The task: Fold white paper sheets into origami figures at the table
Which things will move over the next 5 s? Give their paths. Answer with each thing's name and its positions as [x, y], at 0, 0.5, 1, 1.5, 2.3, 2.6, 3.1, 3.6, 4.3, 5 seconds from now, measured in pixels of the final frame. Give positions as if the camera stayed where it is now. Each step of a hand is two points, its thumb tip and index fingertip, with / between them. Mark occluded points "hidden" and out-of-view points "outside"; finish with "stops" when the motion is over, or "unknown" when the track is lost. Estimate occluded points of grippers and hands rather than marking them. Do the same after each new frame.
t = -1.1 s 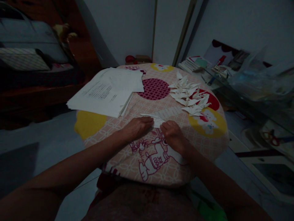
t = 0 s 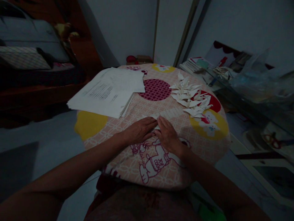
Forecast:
folded white origami paper: [157, 123] [156, 123] [153, 122] [152, 121] [152, 122] [152, 122] [151, 121] [151, 121] [157, 122] [163, 125]
left hand: [157, 136]/[161, 125] [155, 134]/[159, 125] [147, 125]/[147, 124] [144, 123]/[143, 125] [149, 115]/[147, 115] [148, 116]/[145, 117] [143, 115]/[139, 117] [147, 115]/[144, 117] [148, 116]/[153, 116] [161, 125]/[164, 122]
right hand: [156, 131]/[156, 119] [152, 131]/[154, 119] [151, 134]/[153, 121] [151, 134]/[152, 122] [150, 134]/[152, 121] [150, 134]/[152, 122] [150, 135]/[151, 122] [151, 134]/[152, 122] [157, 143]/[155, 132] [156, 145]/[156, 133]

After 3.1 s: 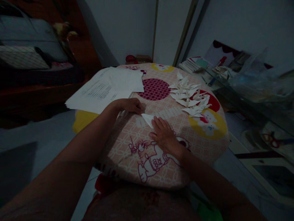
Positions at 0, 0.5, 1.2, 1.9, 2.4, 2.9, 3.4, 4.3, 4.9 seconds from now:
folded white origami paper: [150, 120] [150, 120] [156, 122] [162, 125] [161, 124] [162, 125] [160, 124] [161, 126] [156, 123]
left hand: [142, 115]/[138, 117] [146, 115]/[143, 117] [147, 115]/[152, 116] [160, 124]/[163, 122] [157, 124]/[160, 124] [156, 125]/[160, 124] [157, 125]/[160, 125] [156, 124]/[160, 125] [152, 123]/[158, 122]
right hand: [149, 134]/[150, 122] [150, 134]/[151, 122] [156, 142]/[154, 132] [155, 144]/[154, 132] [155, 144]/[154, 133] [155, 144]/[155, 132] [157, 138]/[157, 128] [164, 144]/[164, 131] [153, 137]/[156, 124]

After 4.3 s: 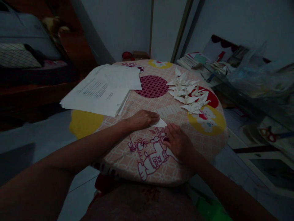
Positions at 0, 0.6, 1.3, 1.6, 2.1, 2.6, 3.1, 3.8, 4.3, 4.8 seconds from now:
folded white origami paper: [160, 123] [154, 121] [151, 119] [152, 120] [157, 118] [158, 114] [158, 114] [160, 112] [155, 113] [155, 110]
left hand: [155, 122]/[159, 123] [150, 121]/[156, 120] [135, 115]/[140, 115] [146, 110]/[146, 110] [155, 114]/[152, 113] [157, 103]/[155, 96] [161, 100]/[153, 105] [161, 100]/[156, 107] [158, 104]/[148, 109] [156, 110]/[151, 113]
right hand: [163, 142]/[163, 129] [152, 135]/[155, 122] [152, 135]/[155, 122] [152, 135]/[154, 122] [159, 115]/[161, 117] [160, 110]/[160, 114] [158, 110]/[158, 115] [161, 105]/[160, 111] [159, 110]/[162, 118] [160, 112]/[163, 120]

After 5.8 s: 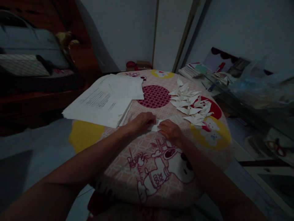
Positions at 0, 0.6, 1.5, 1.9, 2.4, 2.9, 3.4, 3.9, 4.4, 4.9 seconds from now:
left hand: [150, 123]/[154, 124] [151, 129]/[152, 129] [151, 127]/[151, 127] [155, 127]/[155, 127] [153, 127]/[151, 127] [152, 127]/[149, 128] [152, 126]/[148, 128] [151, 125]/[149, 128] [154, 131]/[156, 131] [154, 131]/[156, 131]
right hand: [158, 131]/[157, 131] [159, 129]/[159, 133] [159, 125]/[160, 129] [159, 126]/[160, 129] [159, 126]/[160, 129] [160, 126]/[161, 129] [159, 126]/[161, 128] [159, 125]/[160, 128] [163, 123]/[163, 125] [165, 126]/[163, 127]

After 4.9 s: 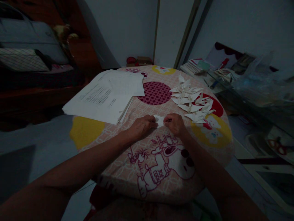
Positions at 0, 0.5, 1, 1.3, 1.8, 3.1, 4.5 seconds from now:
folded white origami paper: [160, 121] [155, 118] [155, 121] [155, 122] [155, 120] [161, 127] [160, 127]
left hand: [154, 127]/[157, 128] [153, 128]/[152, 131] [146, 130]/[146, 133] [149, 117]/[153, 114] [156, 115]/[152, 116] [156, 133]/[159, 132] [154, 129]/[154, 130]
right hand: [166, 123]/[163, 124] [159, 123]/[157, 124] [161, 123]/[158, 124] [160, 123]/[158, 124] [159, 121]/[162, 123] [162, 123]/[161, 122] [163, 130]/[163, 135]

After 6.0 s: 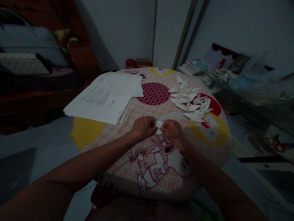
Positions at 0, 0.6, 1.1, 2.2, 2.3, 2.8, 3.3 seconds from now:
left hand: [155, 128]/[152, 128] [155, 128]/[153, 127] [155, 128]/[152, 127] [155, 132]/[161, 128] [155, 132]/[161, 128] [156, 127]/[159, 128] [156, 128]/[157, 127]
right hand: [161, 128]/[162, 131] [168, 131]/[167, 131] [161, 130]/[162, 130] stops

